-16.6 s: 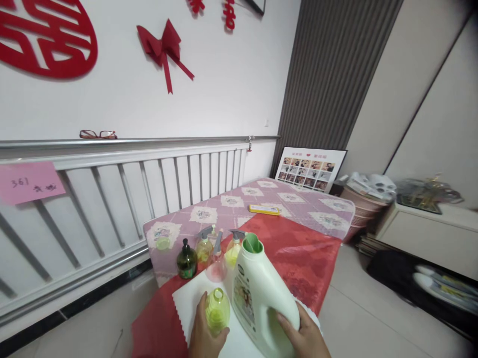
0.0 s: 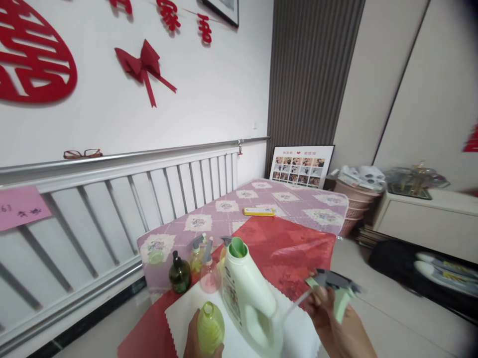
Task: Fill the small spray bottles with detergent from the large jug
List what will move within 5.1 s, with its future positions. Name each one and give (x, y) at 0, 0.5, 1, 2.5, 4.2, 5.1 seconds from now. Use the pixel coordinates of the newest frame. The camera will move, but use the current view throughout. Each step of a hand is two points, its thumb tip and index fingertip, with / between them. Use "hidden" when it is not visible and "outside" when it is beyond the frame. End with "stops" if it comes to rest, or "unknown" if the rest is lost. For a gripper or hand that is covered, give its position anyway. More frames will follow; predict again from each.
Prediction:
yellow-green translucent spray bottle: (210, 327) (218, 331) (221, 346) (224, 348) stops
grey spray head with green trigger: (334, 286) (270, 289) (225, 313) (230, 318) (216, 317) (223, 314)
left hand: (213, 346)/(195, 311) (216, 354)/(203, 311) outside/(208, 323) outside/(211, 326) stops
right hand: (312, 284)/(319, 297) (245, 286)/(246, 286) (218, 323)/(212, 305) (224, 327)/(215, 308) (214, 327)/(211, 311) (216, 330)/(217, 320)

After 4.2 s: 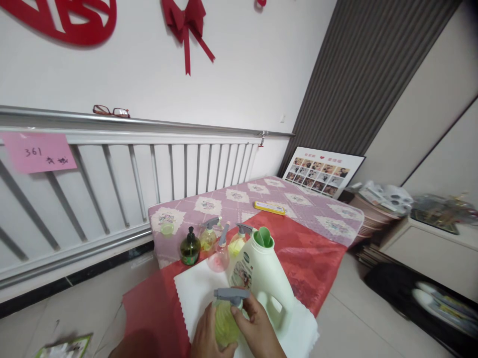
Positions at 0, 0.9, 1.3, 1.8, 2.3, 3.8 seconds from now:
left hand: (224, 345)/(213, 304) (224, 346)/(214, 303) (222, 350)/(215, 302) (237, 317)/(233, 302) (234, 315)/(235, 306) (230, 315)/(232, 303)
right hand: (231, 305)/(227, 290) (231, 307)/(232, 299) (231, 309)/(234, 301) (230, 314)/(235, 306) (231, 321)/(228, 302) (232, 319)/(228, 303)

